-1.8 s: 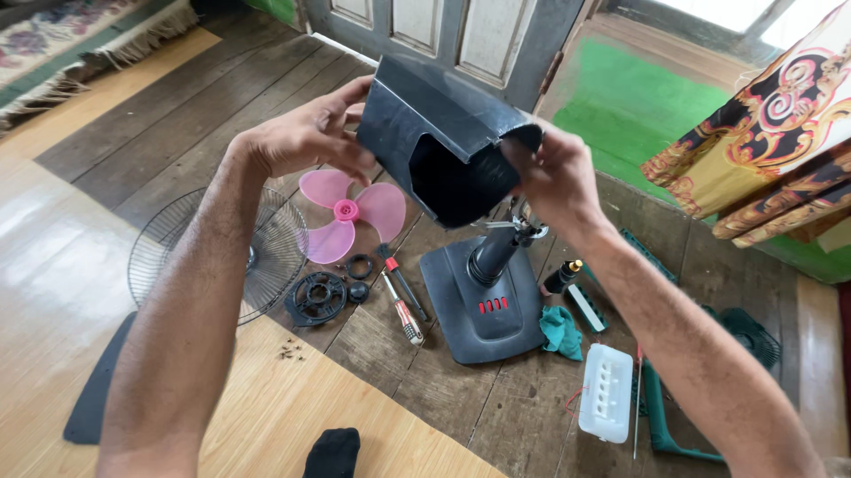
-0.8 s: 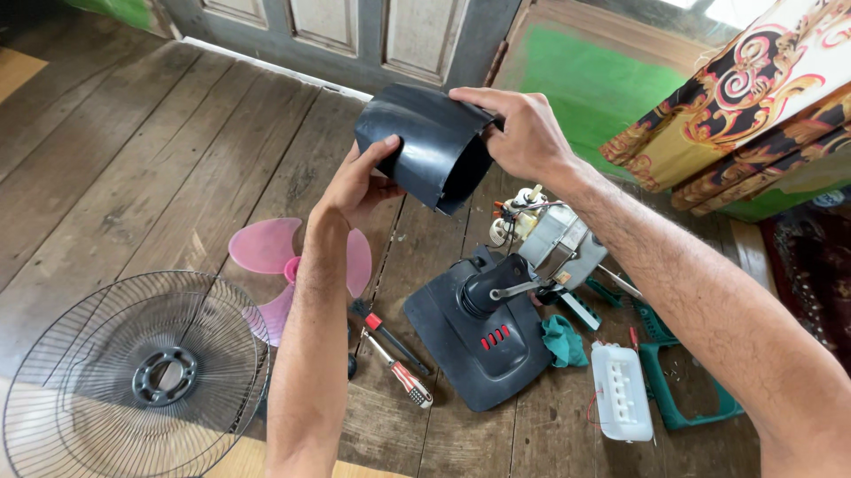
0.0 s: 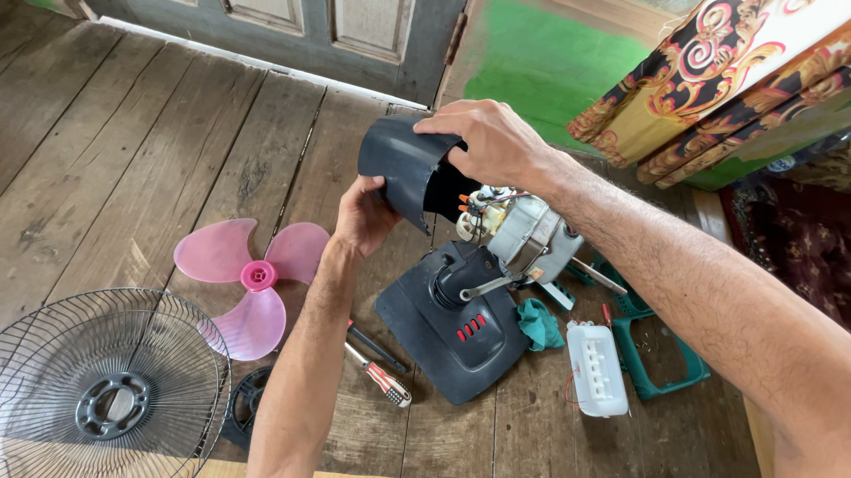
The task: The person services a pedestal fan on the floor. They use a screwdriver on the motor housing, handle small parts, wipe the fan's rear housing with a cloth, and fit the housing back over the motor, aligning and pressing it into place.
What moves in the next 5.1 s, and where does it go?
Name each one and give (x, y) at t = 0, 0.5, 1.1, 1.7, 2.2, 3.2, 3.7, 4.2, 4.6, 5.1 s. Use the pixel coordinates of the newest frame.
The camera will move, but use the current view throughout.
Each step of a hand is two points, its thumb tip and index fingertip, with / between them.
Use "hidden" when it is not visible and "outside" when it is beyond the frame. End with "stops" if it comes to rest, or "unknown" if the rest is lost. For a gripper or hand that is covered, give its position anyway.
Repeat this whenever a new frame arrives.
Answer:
black plastic motor housing: (412, 170) (423, 175) (408, 204) (409, 202) (408, 197) (421, 186) (448, 183) (479, 185) (490, 187) (492, 196)
metal fan motor with shaft: (532, 238) (532, 238) (532, 238) (536, 218) (536, 214) (527, 245) (534, 252) stops
left hand: (379, 174)/(393, 155) (392, 184)/(410, 167) (363, 188)/(408, 184) (358, 190)/(406, 188) (365, 191)/(407, 188) (376, 181)/(412, 171) (395, 172)/(417, 153) (430, 170)/(447, 152) (443, 167)/(453, 145) (475, 312)/(468, 218)
right hand: (461, 151)/(419, 129) (472, 156)/(429, 138) (441, 216)/(425, 171) (455, 252)/(446, 246) (449, 225)/(449, 214) (484, 221)/(481, 205) (488, 191)/(501, 119) (506, 222)/(511, 138) (514, 239)/(523, 137) (526, 238)/(528, 140)

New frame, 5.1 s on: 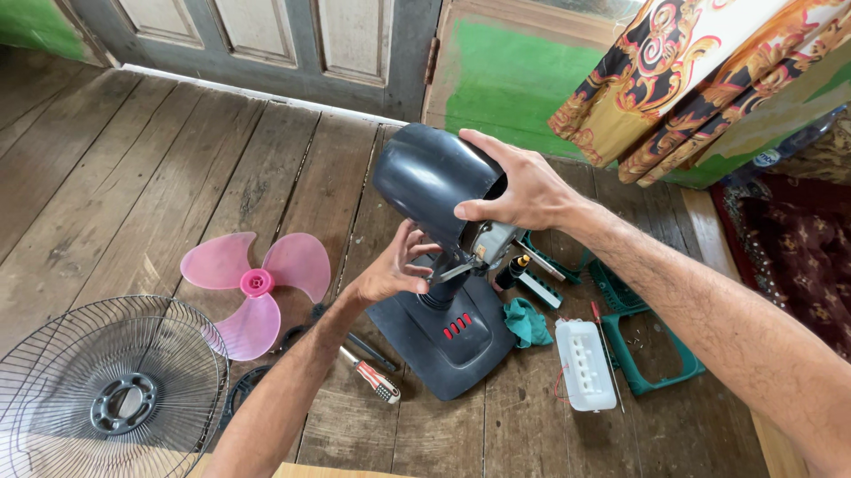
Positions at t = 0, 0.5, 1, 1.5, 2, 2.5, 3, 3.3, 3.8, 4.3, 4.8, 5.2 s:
black plastic motor housing: (433, 182) (433, 189) (437, 180) (436, 174) (448, 167) (470, 170) (478, 179) (477, 180) (484, 190) (487, 192) (496, 195) (500, 191)
left hand: (428, 289)/(429, 211) (438, 237)/(443, 229) (440, 228)/(444, 224) (441, 226)/(443, 229) (418, 209)/(441, 213) (433, 196)/(448, 220) (442, 196)/(460, 218) (443, 193)/(433, 185) (467, 198)/(431, 157) (470, 205)/(428, 159) (479, 209)/(434, 157) (502, 185)/(437, 160)
right hand: (463, 216)/(465, 133) (465, 217)/(461, 135) (462, 213)/(467, 129) (454, 205)/(470, 125) (459, 201)/(485, 122) (469, 203)/(501, 128) (472, 219)/(512, 144) (469, 224)/(513, 147) (537, 180)/(531, 172) (531, 201)/(524, 172) (527, 223)/(536, 178) (534, 198)/(535, 166)

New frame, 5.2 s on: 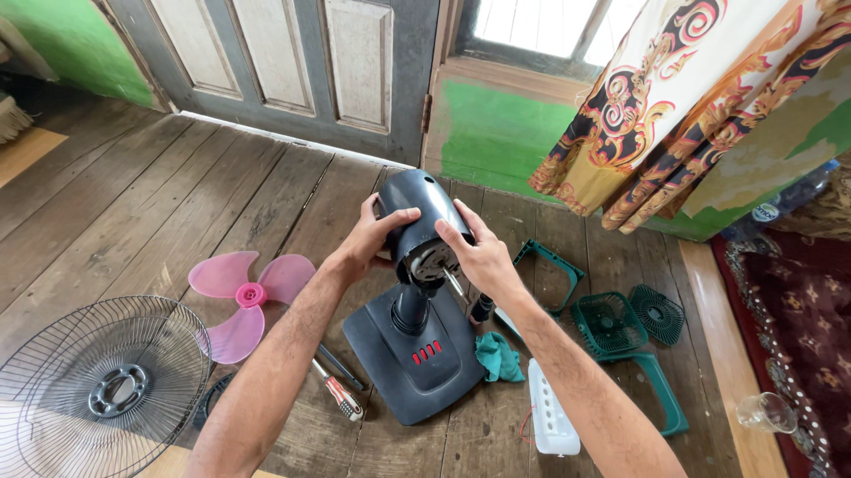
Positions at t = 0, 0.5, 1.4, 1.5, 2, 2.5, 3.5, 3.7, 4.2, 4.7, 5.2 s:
black plastic motor housing: (423, 219) (437, 222) (452, 226) (449, 224) (453, 223) (460, 220) (444, 225) (443, 227) (441, 227) stops
metal fan motor with shaft: (433, 260) (433, 260) (438, 262) (439, 261) (456, 259) (460, 259) (450, 263) stops
left hand: (415, 212)/(381, 193) (436, 272)/(403, 182) (439, 266)/(412, 227) (441, 263)/(404, 229) (453, 252)/(444, 209) (454, 220)/(460, 203) (451, 260)/(443, 173) (443, 263)/(444, 176) (432, 268)/(443, 183) (439, 251)/(428, 176) (437, 265)/(420, 181)
right hand: (441, 224)/(458, 200) (498, 229)/(463, 215) (483, 230)/(484, 194) (484, 224)/(480, 193) (480, 203)/(464, 188) (476, 187)/(440, 198) (474, 200)/(453, 191) (470, 202)/(453, 186) (467, 206)/(456, 189) (458, 189)/(444, 191) (453, 190)/(438, 191)

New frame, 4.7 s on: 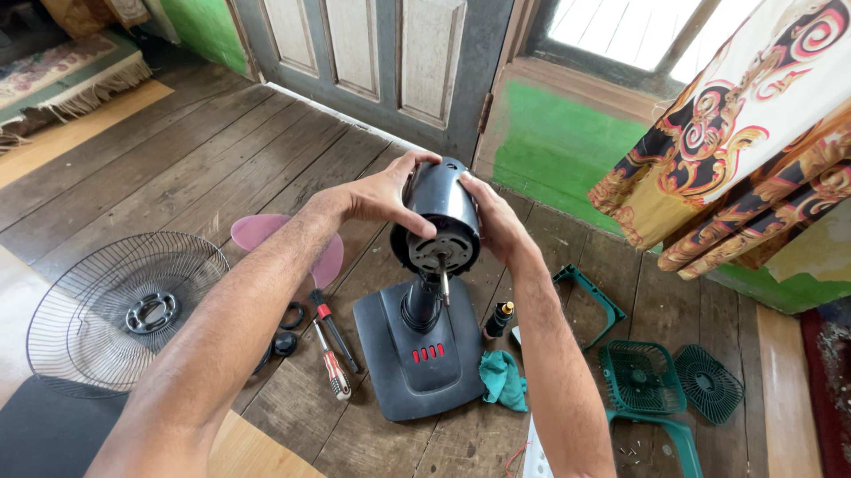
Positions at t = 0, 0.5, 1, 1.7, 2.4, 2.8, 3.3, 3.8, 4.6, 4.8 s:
black plastic motor housing: (440, 208) (437, 211) (439, 213) (391, 223) (373, 218) (375, 215) (386, 217) (378, 208) (380, 219) (379, 222)
metal fan motor with shaft: (441, 248) (443, 254) (445, 254) (417, 243) (387, 231) (387, 231) (398, 239) (402, 236) hidden hidden
left hand: (425, 236)/(438, 158) (422, 251)/(428, 161) (428, 257)/(416, 163) (371, 169)/(366, 171) (343, 167)/(369, 184) (350, 159)/(375, 181) (368, 156)/(391, 180) (364, 148)/(391, 168) (366, 164)/(389, 175) (359, 171)/(384, 176)
right hand: (468, 176)/(461, 180) (462, 177)/(454, 178) (467, 189)/(468, 192) (389, 269)/(431, 185) (396, 289)/(429, 209) (401, 274)/(422, 209) (430, 258)/(433, 214) (431, 257)/(434, 212) (428, 253)/(444, 221) (427, 254)/(446, 223)

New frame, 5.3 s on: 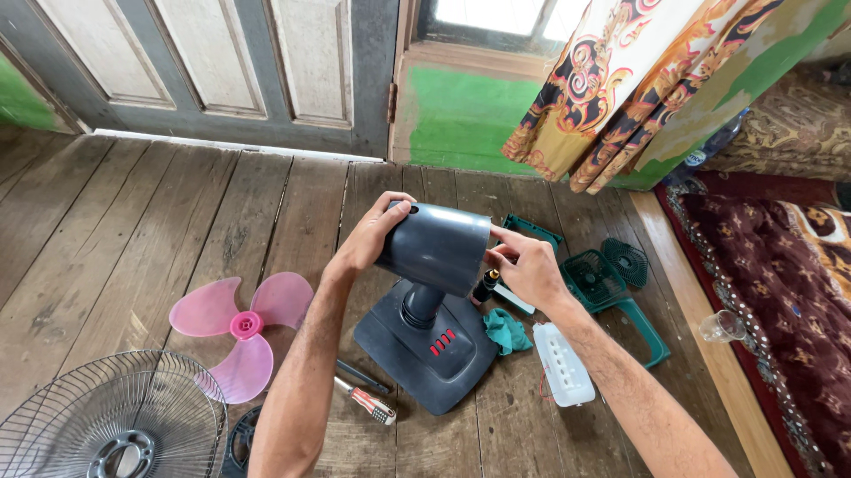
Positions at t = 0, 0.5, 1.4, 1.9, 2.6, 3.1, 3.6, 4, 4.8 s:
black plastic motor housing: (433, 247) (438, 247) (435, 250) (436, 249) (432, 243) (434, 246) (433, 237) (442, 231) (471, 225)
left hand: (405, 205)/(413, 204) (415, 203)/(420, 205) (414, 210)/(425, 209) (415, 205)/(428, 205) (413, 196)/(424, 202) (414, 196)/(425, 203) (386, 186)/(410, 200) (412, 247)/(385, 237) (481, 234)/(414, 228)
right hand: (492, 254)/(488, 223) (494, 255)/(489, 219) (491, 261)/(489, 224) (491, 260)/(490, 225) (505, 251)/(508, 224) (468, 278)/(474, 210) (457, 281)/(478, 212) (479, 255)/(486, 213) (517, 216)/(491, 214)

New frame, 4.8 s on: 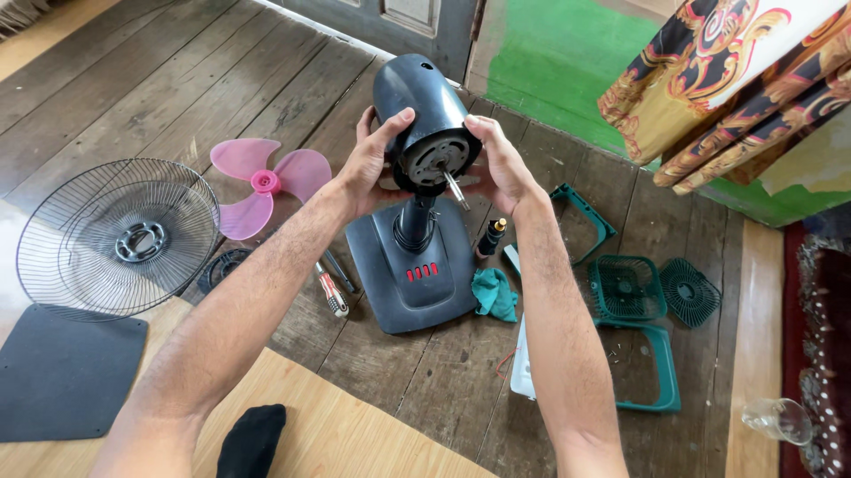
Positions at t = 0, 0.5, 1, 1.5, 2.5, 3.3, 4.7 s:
black plastic motor housing: (423, 117) (428, 114) (439, 117) (431, 114) (439, 123) (446, 129) (436, 126)
metal fan motor with shaft: (437, 158) (437, 158) (438, 156) (434, 156) (437, 171) (439, 178) (438, 161)
left hand: (406, 114)/(374, 107) (431, 191)/(381, 74) (421, 188)/(427, 70) (433, 167)/(423, 209) (446, 203)/(461, 196) (445, 207)/(459, 205) (428, 204)/(424, 220)
right hand: (472, 120)/(463, 121) (468, 124)/(466, 108) (475, 122)/(477, 106) (467, 121)/(470, 106) (474, 154)/(487, 119) (484, 166)/(488, 133) (464, 145)/(484, 96)

